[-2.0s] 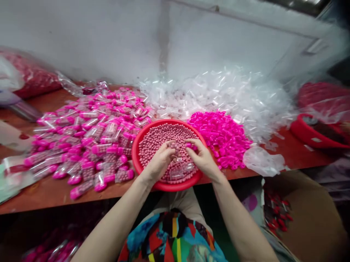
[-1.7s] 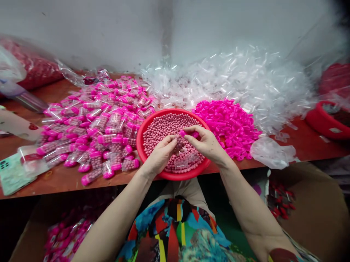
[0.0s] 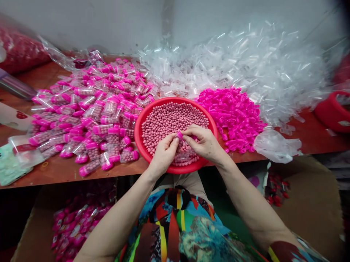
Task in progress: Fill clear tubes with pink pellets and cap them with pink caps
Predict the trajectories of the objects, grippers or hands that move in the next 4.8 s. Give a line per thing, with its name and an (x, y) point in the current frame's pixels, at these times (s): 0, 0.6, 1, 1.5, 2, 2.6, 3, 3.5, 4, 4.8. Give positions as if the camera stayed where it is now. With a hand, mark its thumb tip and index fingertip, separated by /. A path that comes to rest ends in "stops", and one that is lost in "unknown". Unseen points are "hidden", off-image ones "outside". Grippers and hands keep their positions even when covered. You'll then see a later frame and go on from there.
clear plastic tube: (177, 143) (182, 148) (184, 145) (181, 143) (171, 137) hidden hidden hidden hidden hidden
pink plastic cap: (180, 135) (188, 143) (192, 140) (185, 136) (171, 127) hidden hidden hidden hidden hidden
clear plastic tube: hidden hidden hidden hidden hidden (177, 145) (190, 138) (186, 132) (192, 132) (180, 133)
pink plastic cap: hidden hidden hidden hidden hidden hidden hidden hidden (220, 123) (206, 121)
left hand: (182, 139)/(184, 137) (190, 143)/(191, 144) (191, 144)/(194, 141) (189, 140)/(191, 141) (176, 127)/(178, 133) (125, 79)/(128, 80) (198, 136)/(199, 139) (198, 129)/(197, 130) (204, 127)/(205, 128) (184, 138)/(186, 130)
right hand: (183, 137)/(179, 138) (195, 121)/(165, 132) (193, 120)/(165, 132) (190, 119)/(171, 117) (173, 140)/(167, 124) (212, 131)/(210, 125) (215, 129)/(211, 128) (209, 123)/(208, 124) (221, 124)/(224, 117) (188, 133)/(184, 128)

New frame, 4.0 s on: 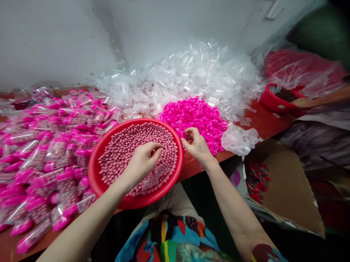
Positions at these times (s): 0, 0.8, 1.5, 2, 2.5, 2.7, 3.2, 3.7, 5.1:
clear plastic tube: (157, 153) (146, 157) (139, 151) (151, 151) (144, 155) (149, 160) (143, 172) (135, 171) (137, 171)
pink plastic cap: (184, 135) (171, 136) (158, 138) (158, 138) (158, 138) (158, 138) (158, 138) (158, 138) (126, 162)
left hand: (162, 148)/(166, 148) (147, 164)/(149, 153) unknown
right hand: (182, 139)/(184, 131) (148, 158)/(146, 153) (142, 152)/(146, 147) (151, 150)/(151, 150) (143, 153)/(142, 152) (154, 152)/(151, 149) (146, 168)/(139, 170) (168, 137)/(164, 136) (139, 167)/(132, 165)

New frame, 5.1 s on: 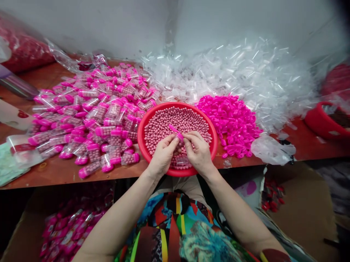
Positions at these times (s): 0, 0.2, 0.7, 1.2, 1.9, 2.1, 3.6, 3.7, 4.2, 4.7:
clear plastic tube: hidden hidden hidden hidden (183, 156) (180, 147) (193, 130) (191, 126) (184, 140) (180, 144)
pink plastic cap: hidden hidden hidden hidden hidden hidden hidden hidden (224, 130) (189, 134)
left hand: (183, 138)/(184, 137) (185, 141)/(185, 139) (180, 137)/(181, 137) (188, 139)/(189, 145) (183, 159)/(182, 160) (179, 149)/(178, 152) (196, 134)/(195, 134) (198, 132)/(196, 132) (183, 135)/(189, 133) (182, 137)/(184, 140)
right hand: (186, 140)/(179, 137) (187, 136)/(181, 135) (175, 156)/(180, 132) (176, 148)/(181, 132) (191, 153)/(186, 146) (187, 150)/(181, 147) (209, 131)/(209, 129) (210, 131)/(210, 129) (218, 127)/(221, 126) (194, 139)/(192, 133)

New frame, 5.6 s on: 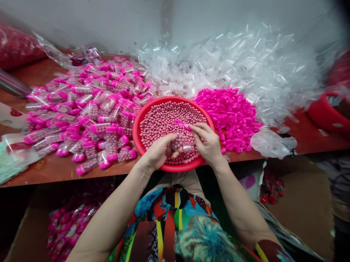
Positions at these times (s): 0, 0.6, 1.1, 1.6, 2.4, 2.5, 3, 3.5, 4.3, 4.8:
pink plastic cap: (183, 125) (179, 127) (176, 130) (183, 136) (178, 132) (176, 131) (182, 131) (183, 132) (183, 133) (177, 130)
left hand: (179, 136)/(182, 141) (177, 134)/(180, 138) (181, 136)/(184, 139) (186, 143)/(185, 148) (183, 140)/(181, 144) (179, 136)/(181, 137) (181, 138)/(183, 136) (180, 138)/(181, 138) (182, 138)/(183, 140) (178, 134)/(178, 136)
right hand: (194, 133)/(187, 127) (190, 132)/(184, 128) (185, 135)/(180, 133) (184, 122)/(175, 127) (183, 125)/(182, 122) (182, 132)/(180, 128) (186, 135)/(185, 125) (186, 136)/(184, 130) (185, 137)/(184, 131) (172, 144)/(178, 126)

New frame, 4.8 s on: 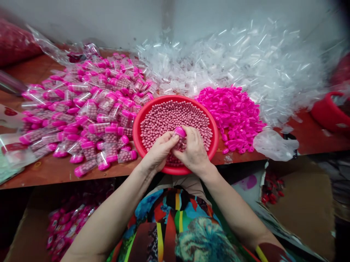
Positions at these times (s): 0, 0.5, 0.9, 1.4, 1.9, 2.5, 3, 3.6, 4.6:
clear plastic tube: hidden hidden hidden hidden (185, 142) (188, 135) (183, 136) (201, 130) (179, 143)
left hand: (181, 136)/(181, 138) (185, 143)/(181, 132) (183, 138)/(188, 137) (180, 136)/(182, 137) (176, 129)/(176, 125) (183, 139)/(186, 138) (184, 138)/(182, 137) (200, 136)/(198, 136) (176, 142)/(179, 132)
right hand: (174, 145)/(180, 127) (181, 143)/(179, 128) (175, 146)/(177, 128) (172, 145)/(178, 124) (185, 146)/(183, 143) (194, 137)/(189, 126) (230, 129)/(247, 134) (237, 128)/(238, 124) (192, 136)/(183, 133)

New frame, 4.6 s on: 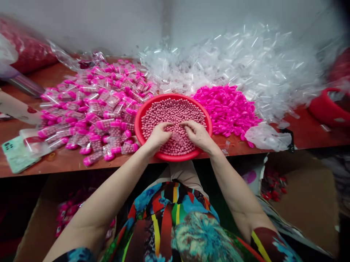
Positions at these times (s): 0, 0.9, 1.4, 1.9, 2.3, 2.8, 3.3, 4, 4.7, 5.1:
clear plastic tube: (175, 134) (186, 133) (182, 125) (179, 129) (178, 129) (176, 131) (178, 131) (172, 131) stops
pink plastic cap: hidden hidden (222, 123) (187, 114) (179, 116) (176, 121) (181, 121) (172, 120) (180, 123) (177, 123)
left hand: (173, 134)/(176, 126) (181, 137)/(184, 140) (190, 130)/(187, 127) (182, 131)/(184, 125) (179, 130)/(181, 125) (179, 130)/(180, 125) (178, 131)/(180, 126) (176, 127)/(176, 124) (178, 129)/(180, 130) (175, 127)/(177, 128)
right hand: (186, 127)/(179, 125) (223, 133)/(218, 130) (218, 120)/(217, 122) (188, 118)/(188, 112) (184, 123)/(183, 118) (182, 127)/(179, 122) (188, 124)/(183, 120) (178, 126)/(173, 125) (187, 106)/(173, 114) (169, 140)/(176, 116)

